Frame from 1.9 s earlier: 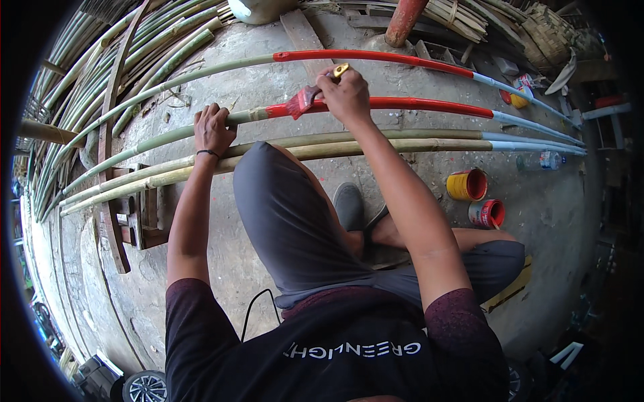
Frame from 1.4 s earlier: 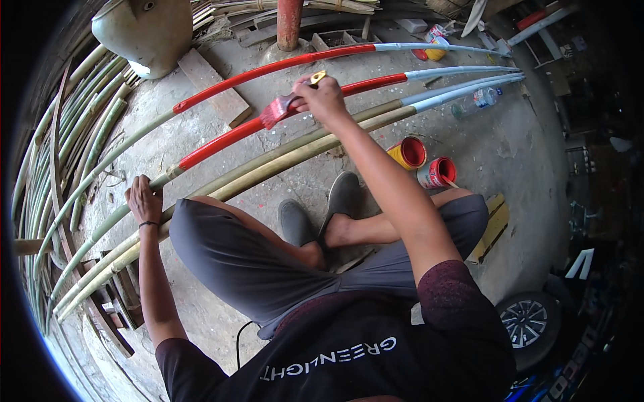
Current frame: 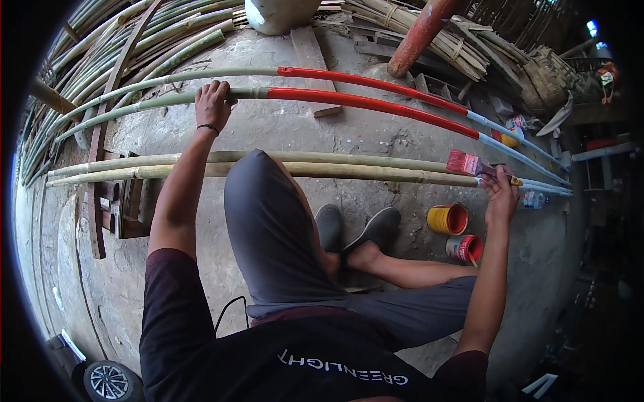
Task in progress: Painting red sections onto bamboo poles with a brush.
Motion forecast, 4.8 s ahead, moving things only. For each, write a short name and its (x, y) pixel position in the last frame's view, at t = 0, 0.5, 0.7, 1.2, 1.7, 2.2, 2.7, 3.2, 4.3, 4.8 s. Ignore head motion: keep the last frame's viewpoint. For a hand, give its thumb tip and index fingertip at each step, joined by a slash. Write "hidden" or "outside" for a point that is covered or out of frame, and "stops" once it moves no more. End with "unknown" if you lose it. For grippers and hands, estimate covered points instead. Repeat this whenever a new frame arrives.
paintbrush with yellow-tipped handle: (481, 169) (496, 214) (493, 213) (469, 216) (463, 217) (462, 216) (465, 224) (479, 216) (324, 139) (373, 143)
bamboo pole with light blue end: (377, 105) (362, 101) (362, 99) (380, 104) stops
bamboo pole with light blue end: (372, 161) (372, 161) (372, 161) (372, 161) (372, 161) (372, 161) (372, 161) (360, 150) (376, 138) (379, 136)
left hand: (233, 98)/(227, 88) (220, 91)/(218, 85) (216, 97)/(216, 84) (229, 73)/(238, 43) (313, 77)/(326, 52) (318, 77)/(330, 55) (305, 94)/(305, 83) (238, 141)/(228, 142) (232, 133)/(216, 121) (233, 133)/(218, 122)
right hand: (500, 165)/(499, 162) (510, 218)/(508, 217) (506, 213)/(505, 213) (476, 209)/(476, 211) (468, 212)/(468, 212) (466, 211)/(466, 212) (481, 224)/(477, 223) (495, 216)/(491, 216) (327, 135)/(329, 135) (371, 134)/(372, 134)

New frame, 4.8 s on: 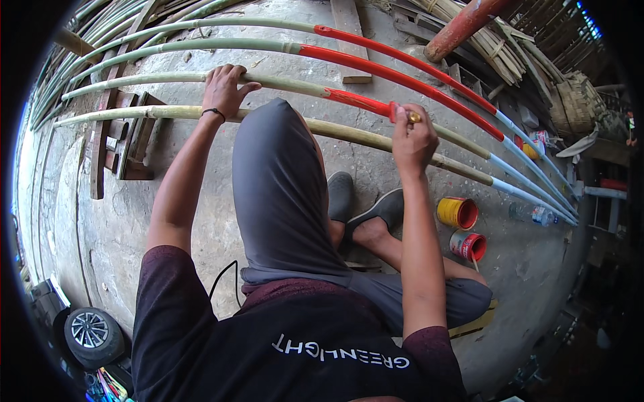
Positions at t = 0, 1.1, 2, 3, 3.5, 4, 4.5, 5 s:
paintbrush with yellow-tipped handle: (402, 115) (492, 154) (396, 118) (497, 175) (491, 164) (500, 158) (496, 151) (496, 166)
bamboo pole with light blue end: (404, 115) (395, 113) (399, 114) (390, 112) (386, 110) (383, 108) stops
left hand: (257, 83)/(243, 70) (246, 82)/(235, 68) (253, 83)/(242, 69) (247, 85)/(240, 77) stops
right hand: (402, 105)/(403, 106) (495, 150)/(495, 151) (399, 113)/(400, 113) (507, 174)/(505, 176) (503, 162)/(502, 167) (514, 155)/(511, 159) (508, 149)/(507, 153) (506, 167)/(506, 172)

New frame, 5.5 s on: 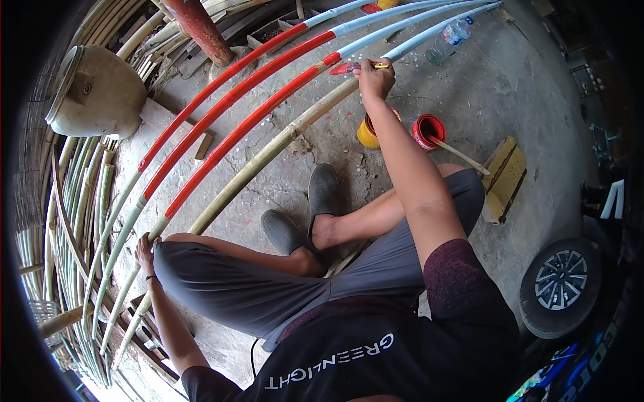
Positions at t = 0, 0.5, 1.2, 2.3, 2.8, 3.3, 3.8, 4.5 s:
paintbrush with yellow-tipped handle: (356, 66) (353, 65) (350, 60) (358, 55) (342, 56) (331, 47) (295, 92) (320, 80)
right hand: (364, 56)/(370, 59) (363, 57)/(367, 61) (360, 47)/(365, 51) (356, 50)/(362, 49) (337, 48)/(344, 48) (324, 39)/(333, 39) (292, 78)/(297, 78) (318, 70)/(325, 68)

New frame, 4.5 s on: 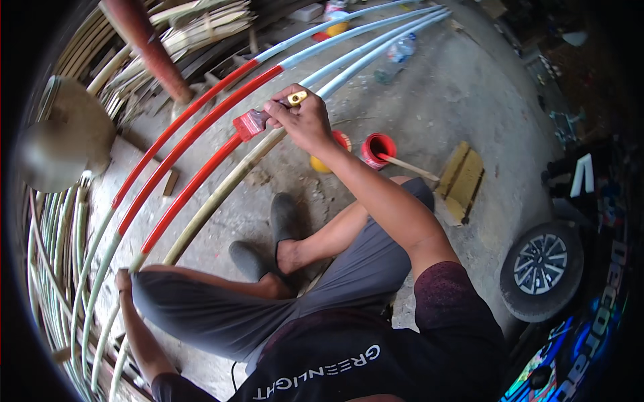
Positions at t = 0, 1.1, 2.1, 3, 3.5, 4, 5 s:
paintbrush with yellow-tipped handle: (267, 115) (356, 127) (384, 139) (372, 134) (340, 135) (341, 136) (339, 142)
bamboo pole with light blue end: (209, 167) (229, 145) stops
left hand: (126, 267)/(127, 269) (117, 229)/(118, 232) outside/(491, 349) (373, 29)/(344, 78) (230, 114)/(218, 111) (226, 110)/(216, 108) (234, 124)/(224, 119)
right hand: (264, 105)/(270, 103) (367, 108)/(365, 119) (381, 129)/(372, 139) (391, 119)/(387, 123) (337, 123)/(342, 126) (337, 128)/(344, 131) (337, 134)/(343, 135)

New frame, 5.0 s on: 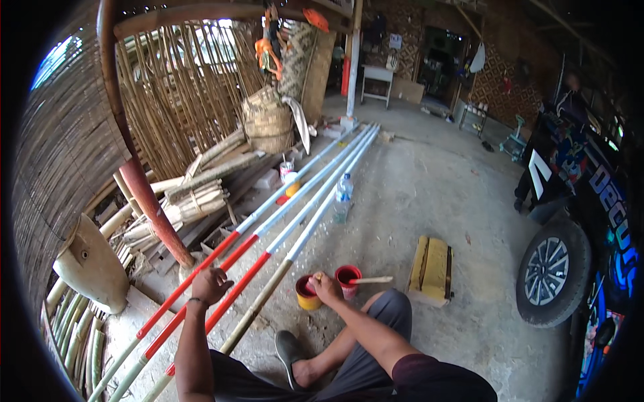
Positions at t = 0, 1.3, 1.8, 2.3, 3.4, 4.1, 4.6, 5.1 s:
paintbrush with yellow-tipped handle: (314, 281) (330, 279) (317, 264) (210, 335) (252, 282) (258, 275) (182, 352) (178, 352)
bamboo pole with light blue end: (231, 296) (231, 296) (215, 318) (216, 314) stops
left hand: (231, 281)/(223, 278) (143, 387)/(137, 385) outside/(147, 391) (157, 398)/(145, 391) outside/(149, 398) (161, 399)/(152, 396) stops
right hand: (311, 276)/(316, 276) (342, 265)/(340, 272) (329, 256)/(324, 262) (215, 324)/(217, 323) (252, 278)/(253, 277) (257, 271)/(258, 270) (182, 347)/(183, 344) (173, 346)/(175, 345)

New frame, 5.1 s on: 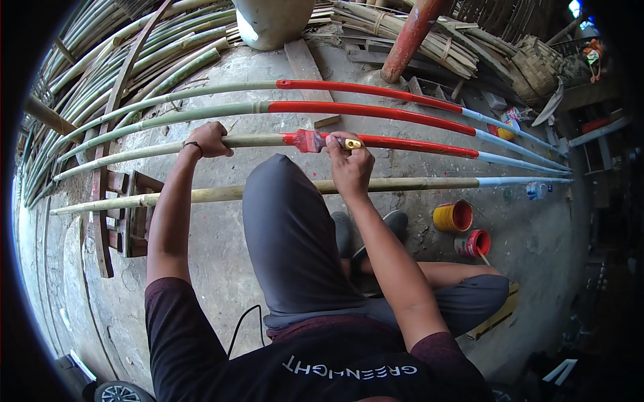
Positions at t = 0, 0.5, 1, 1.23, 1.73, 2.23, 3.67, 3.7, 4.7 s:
paintbrush with yellow-tipped handle: (326, 142) (378, 147) (450, 167) (484, 171) (485, 167) (481, 166) (487, 170) (487, 170) (454, 166)
bamboo pole with light blue end: (387, 143) (384, 140) (374, 140) (371, 139) (372, 132) (371, 133) stops
left hand: (228, 152)/(220, 142) (226, 152)/(220, 141) (218, 153)/(214, 143) (209, 161)/(205, 153) (210, 152)/(207, 144) (210, 152)/(207, 144) (210, 153)/(206, 147) (209, 152)/(205, 148) (213, 140)/(207, 136)
right hand: (329, 132)/(330, 132) (387, 143)/(388, 143) (456, 164)/(455, 165) (487, 169)/(486, 169) (490, 168)/(490, 168) (487, 163)/(487, 165) (492, 166)/(492, 168) (492, 168)/(492, 169) (458, 166)/(457, 166)

